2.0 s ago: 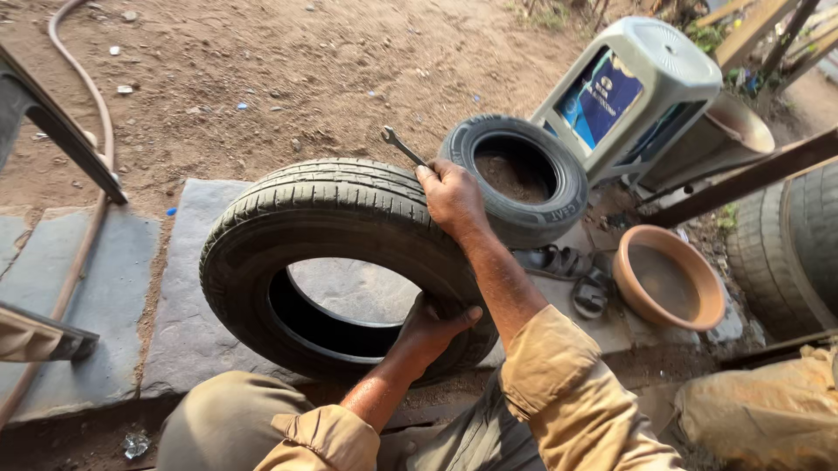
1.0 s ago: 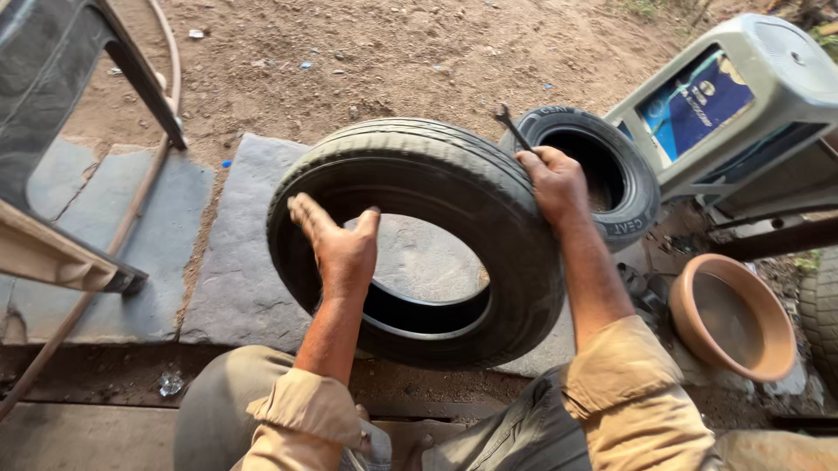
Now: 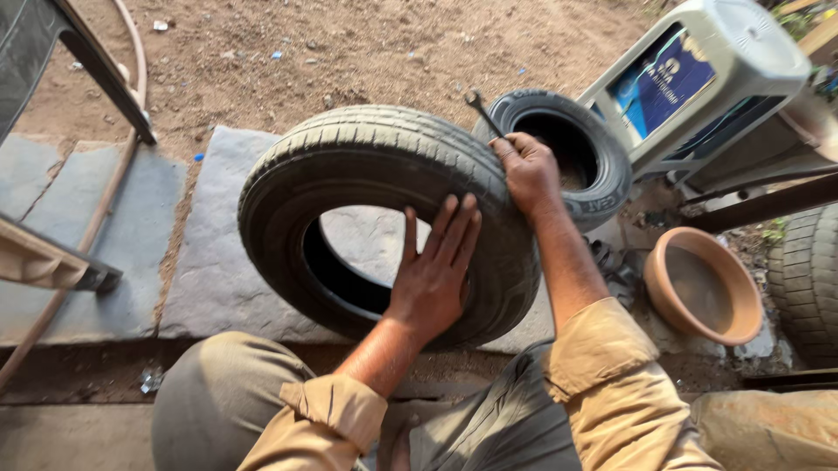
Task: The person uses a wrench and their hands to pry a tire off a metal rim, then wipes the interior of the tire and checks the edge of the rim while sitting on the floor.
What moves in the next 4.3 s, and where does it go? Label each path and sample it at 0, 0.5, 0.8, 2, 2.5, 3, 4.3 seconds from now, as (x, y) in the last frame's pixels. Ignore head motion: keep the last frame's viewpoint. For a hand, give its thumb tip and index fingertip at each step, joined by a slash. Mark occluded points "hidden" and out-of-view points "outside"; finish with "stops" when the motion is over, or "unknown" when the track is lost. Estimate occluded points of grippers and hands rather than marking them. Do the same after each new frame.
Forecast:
worn black car tire: (390, 196) (390, 204) (385, 215) (397, 223) (385, 261) (390, 223) (406, 197)
metal open-end wrench: (490, 122) (496, 129) (484, 138) (370, 292) (403, 287) (419, 262) (403, 228)
left hand: (463, 275)/(470, 211) (369, 181)/(287, 139) (350, 177)/(273, 149) (296, 189)/(239, 197) (344, 208)/(284, 191) (370, 162)/(303, 141) (323, 142)/(284, 136)
right hand: (496, 141)/(493, 145) (500, 152)/(493, 154) (485, 165)/(474, 164) (377, 305)/(361, 318) (422, 298)/(398, 311) (425, 280)/(405, 286) (409, 247)/(414, 246)

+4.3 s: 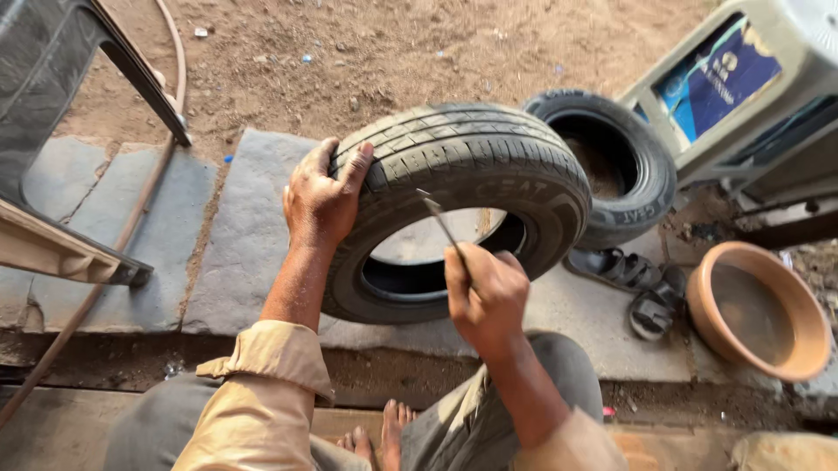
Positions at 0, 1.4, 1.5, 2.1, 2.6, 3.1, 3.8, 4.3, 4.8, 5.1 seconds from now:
worn black car tire: (448, 199) (440, 202) (441, 199) (438, 198) (436, 200) (428, 206) (429, 205) (433, 205) (424, 206) (435, 212)
metal open-end wrench: (445, 232) (527, 218) (523, 211) (539, 206) (582, 231) (628, 212) (587, 228) (550, 220) (462, 210) (460, 214)
left hand: (368, 146)/(332, 140) (393, 126)/(358, 122) (393, 122)/(359, 115) (382, 125)/(348, 119) (359, 128)/(331, 124) (351, 140)/(326, 135) (347, 138)/(322, 133) (362, 136)/(333, 129) (375, 141)/(343, 120) (319, 171)/(326, 175)
right hand: (451, 251)/(456, 249) (506, 243)/(504, 238) (514, 242)/(514, 236) (532, 231)/(534, 214) (559, 236)/(546, 228) (597, 242)/(576, 237) (554, 243)/(546, 242) (529, 247)/(528, 241) (459, 244)/(461, 245) (453, 245)/(453, 245)

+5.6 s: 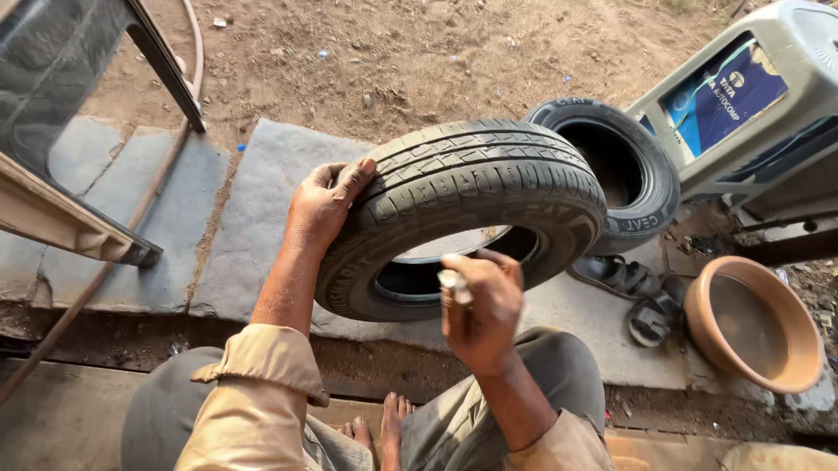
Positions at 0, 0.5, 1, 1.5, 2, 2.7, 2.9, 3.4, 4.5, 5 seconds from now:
worn black car tire: (458, 216) (461, 214) (465, 209) (460, 227) (458, 245) (460, 215) (463, 220) (468, 214) stops
metal open-end wrench: (454, 288) (425, 258) (386, 264) (420, 258) (534, 224) (592, 249) (533, 242) (566, 248) (427, 245) (548, 244)
left hand: (369, 164)/(355, 177) (392, 164)/(362, 177) (394, 156)/(366, 173) (321, 197)/(338, 213) (398, 209)/(351, 190) (365, 189)/(351, 181) (363, 192)/(353, 180) (391, 181)/(373, 170) (404, 170)/(385, 163) (393, 177)/(377, 170)
right hand: (451, 281)/(452, 267) (423, 284)/(424, 286) (391, 291)/(401, 295) (406, 284)/(395, 279) (509, 249)/(497, 252) (577, 251)/(566, 250) (547, 254)/(541, 253) (527, 270)/(520, 263) (446, 269)/(449, 256) (530, 254)/(532, 242)

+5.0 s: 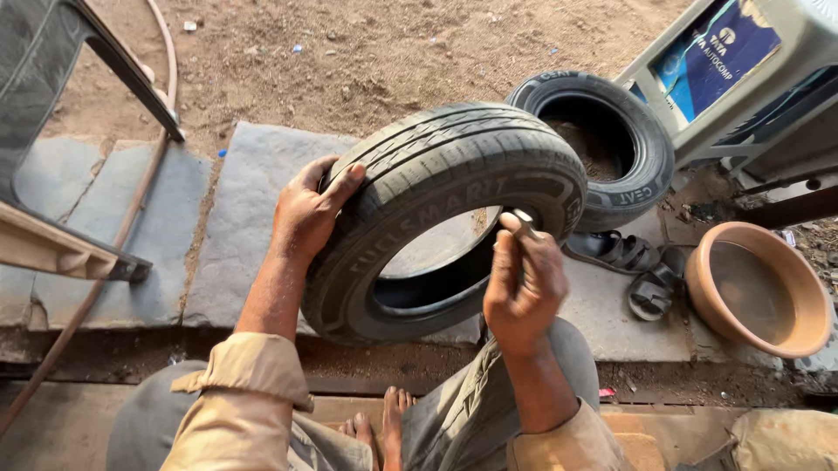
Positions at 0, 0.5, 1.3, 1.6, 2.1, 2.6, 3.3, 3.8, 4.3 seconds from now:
worn black car tire: (443, 205) (447, 207) (448, 201) (445, 206) (445, 209) (447, 209) (441, 226) (433, 209) (431, 205)
metal open-end wrench: (520, 228) (591, 197) (454, 218) (399, 236) (398, 269) (403, 269) (521, 219) (534, 228) (599, 283)
left hand: (359, 173)/(345, 167) (357, 174)/(343, 168) (361, 168)/(347, 163) (367, 167)/(349, 165) (375, 169)/(361, 161) (383, 171)/(367, 158) (445, 130)/(385, 77) (356, 149)/(326, 154) (350, 142)/(325, 156)
right hand: (502, 240)/(503, 227) (561, 221)/(558, 213) (475, 243)/(473, 228) (424, 267)/(420, 251) (409, 287)/(405, 273) (410, 293)/(406, 280) (482, 243)/(467, 233) (529, 227)/(520, 219) (537, 249)/(527, 238)

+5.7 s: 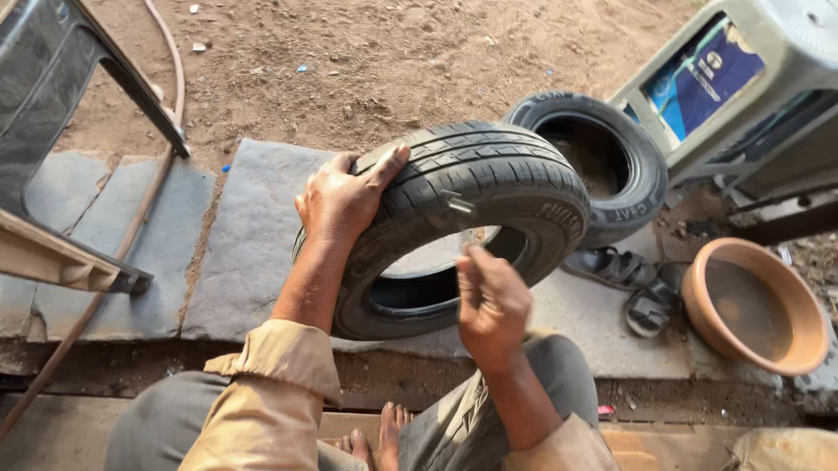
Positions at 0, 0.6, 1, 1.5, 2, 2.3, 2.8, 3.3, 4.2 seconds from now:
metal open-end wrench: (463, 229) (463, 226) (534, 222) (531, 216) (519, 246) (464, 268) (429, 251) (387, 257) (516, 208)
left hand: (405, 149)/(365, 164) (404, 154)/(368, 168) (396, 155)/(361, 160) (379, 154)/(350, 167) (377, 157)/(347, 170) (375, 155)/(354, 150) (352, 307)/(301, 224) (358, 307)/(308, 223) (355, 312)/(307, 226)
right hand: (464, 257)/(466, 244) (470, 256)/(473, 246) (510, 251)/(512, 238) (525, 240)/(521, 232) (495, 257)/(496, 257) (462, 274)/(463, 267) (438, 275)/(441, 264) (412, 279)/(412, 267) (516, 240)/(521, 226)

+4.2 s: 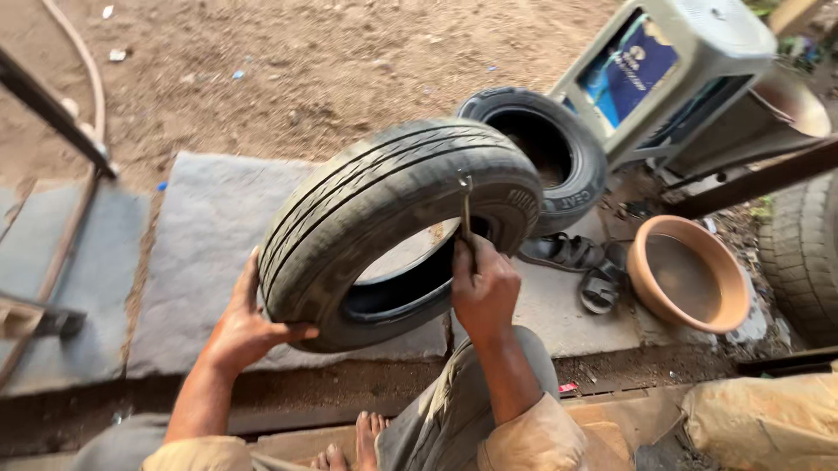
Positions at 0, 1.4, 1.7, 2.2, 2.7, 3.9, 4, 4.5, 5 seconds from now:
metal open-end wrench: (466, 213) (427, 278) (379, 308) (353, 273) (435, 257) (447, 236) (497, 277) (367, 266) (348, 351)
left hand: (315, 331)/(256, 247) (315, 328)/(255, 247) (321, 329)/(257, 247) (318, 320)/(255, 240) (336, 296)/(241, 198) (321, 318)/(247, 226) (319, 319)/(246, 231) (318, 318)/(247, 233) (320, 328)/(256, 239)
right hand: (469, 245)/(472, 230) (412, 274)/(413, 267) (382, 302)/(380, 288) (364, 297)/(366, 286) (411, 274)/(396, 271) (431, 256)/(432, 253) (443, 267)/(439, 258) (369, 286)/(377, 292) (347, 333)/(345, 323)

